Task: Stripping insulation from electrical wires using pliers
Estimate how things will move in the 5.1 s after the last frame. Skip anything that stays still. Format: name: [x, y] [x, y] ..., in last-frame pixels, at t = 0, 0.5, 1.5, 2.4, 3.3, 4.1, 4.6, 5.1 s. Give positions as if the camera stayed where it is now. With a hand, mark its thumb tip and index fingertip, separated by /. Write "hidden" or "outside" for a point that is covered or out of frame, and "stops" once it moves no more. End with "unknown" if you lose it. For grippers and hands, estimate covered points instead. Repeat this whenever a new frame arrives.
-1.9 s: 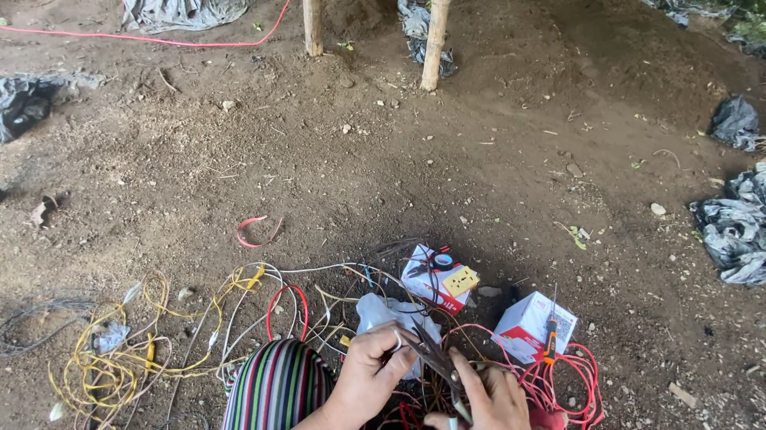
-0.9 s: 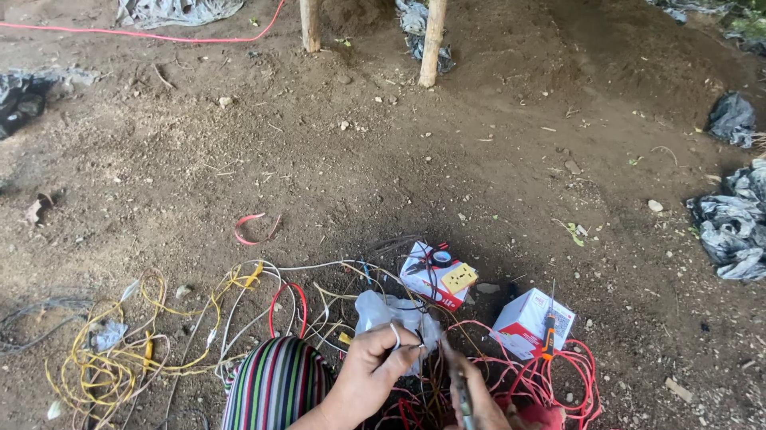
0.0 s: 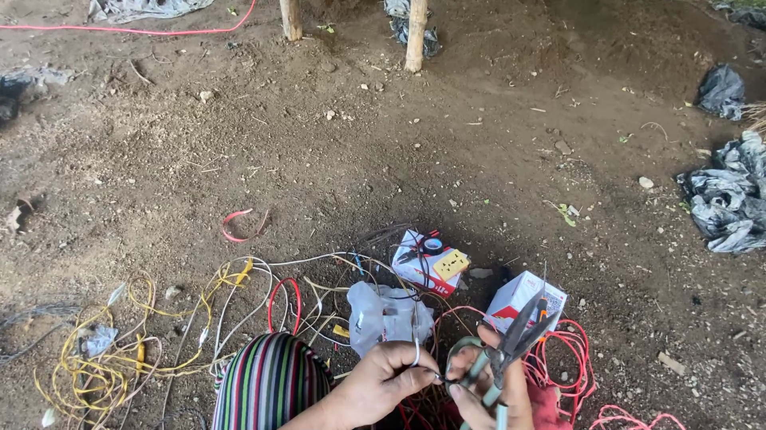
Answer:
metal shears with pale green handles: [500, 362] [482, 384] [449, 369] [444, 369] [448, 376] [483, 353] [469, 370] [486, 362]
cable with black and white wire ends: [419, 364] [428, 374] [395, 345] [383, 348] [387, 343] [416, 367] [404, 367] [418, 366]
left hand: [427, 378]/[434, 381] [428, 384]/[433, 373] [409, 356]/[402, 358] [403, 358]/[395, 363] [400, 352]/[402, 351] [428, 376]/[427, 382] [418, 354]/[420, 360] [424, 380]/[433, 374]
right hand: [455, 391]/[482, 332] [454, 392]/[477, 350] [426, 399]/[452, 345] [422, 412]/[450, 344] [443, 361]/[443, 363] [448, 382]/[463, 333] [439, 384]/[455, 344] [451, 377]/[470, 334]

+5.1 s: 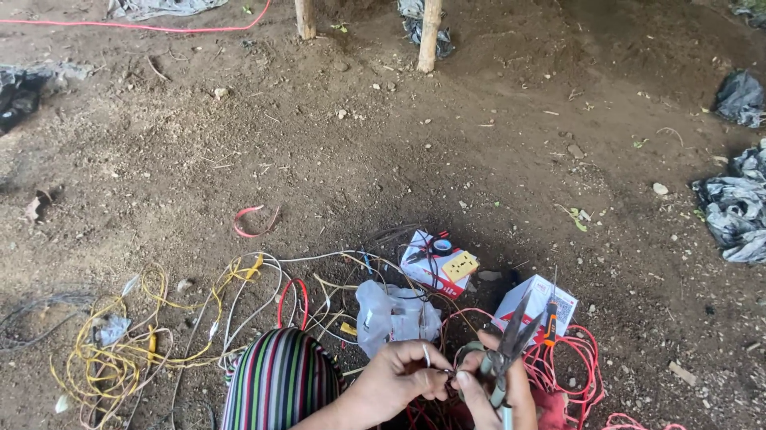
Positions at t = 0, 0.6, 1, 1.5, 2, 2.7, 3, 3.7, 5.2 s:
metal shears with pale green handles: [498, 364] [476, 382] [485, 374] [497, 363] [489, 367] [491, 368] [489, 373] [502, 364] [454, 371]
cable with black and white wire ends: [430, 365] [427, 364] [435, 369] [436, 366] [428, 358] [427, 355] [431, 362] [439, 367] [407, 333]
left hand: [436, 379]/[445, 373] [440, 374]/[441, 373] [440, 379]/[442, 387] [435, 381]/[449, 374] [435, 367]/[439, 372] [432, 363]/[439, 365] [438, 367]/[441, 379] [441, 379]/[446, 382] [410, 347]/[417, 347]
right hand: [462, 378]/[482, 336] [456, 381]/[475, 339] [458, 380]/[484, 333] [467, 373]/[490, 326] [456, 378]/[478, 332] [457, 377]/[490, 331] [461, 376]/[486, 332] [468, 372]/[496, 330] [430, 413]/[452, 344]

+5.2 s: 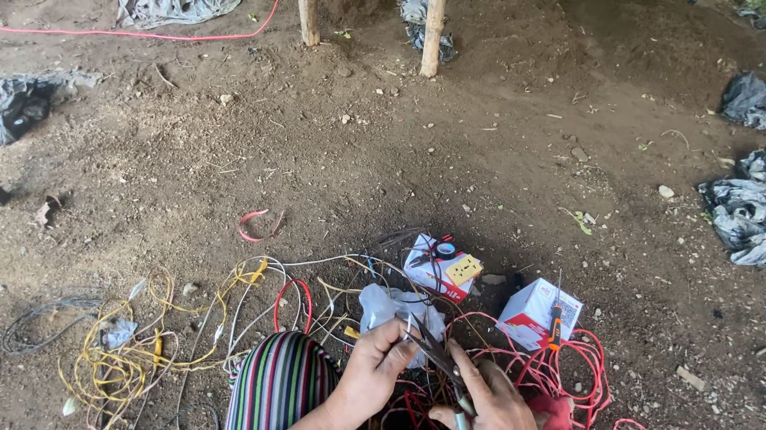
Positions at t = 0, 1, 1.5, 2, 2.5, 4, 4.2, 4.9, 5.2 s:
metal shears with pale green handles: [455, 374] [454, 372] [452, 376] [452, 386] [454, 393] [454, 374] [454, 374] [455, 383] [462, 373]
right hand: [431, 416]/[453, 347] [426, 416]/[455, 341] [426, 422]/[449, 349] [441, 428]/[445, 362] [453, 424]/[439, 371] [423, 426]/[452, 344] [424, 421]/[452, 348] outside/[451, 346] [433, 421]/[462, 340]

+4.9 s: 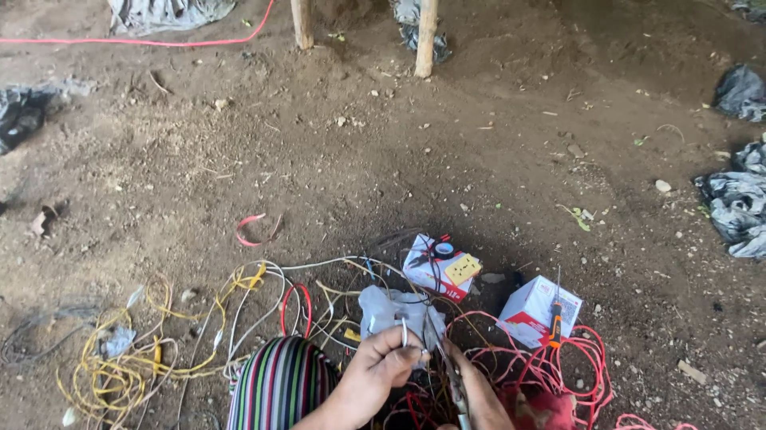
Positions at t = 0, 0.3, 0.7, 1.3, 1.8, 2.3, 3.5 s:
metal shears with pale green handles: [455, 381] [462, 370] [492, 372] [500, 352] [498, 350] [505, 352] [455, 371]
cable with black and white wire ends: [405, 344] [400, 339] [428, 369] [433, 370] [432, 370] [436, 369] [408, 338]
left hand: [415, 352]/[421, 355] [413, 350]/[420, 353] [429, 388]/[434, 383] [439, 383]/[446, 381] [444, 381]/[449, 384] [443, 380]/[448, 378] [413, 353]/[424, 350]
right hand: [428, 429]/[450, 344] [433, 419]/[461, 337] [454, 389]/[477, 348] [476, 384]/[479, 341] [474, 386]/[476, 339] [474, 380]/[486, 340] [420, 410]/[456, 344]

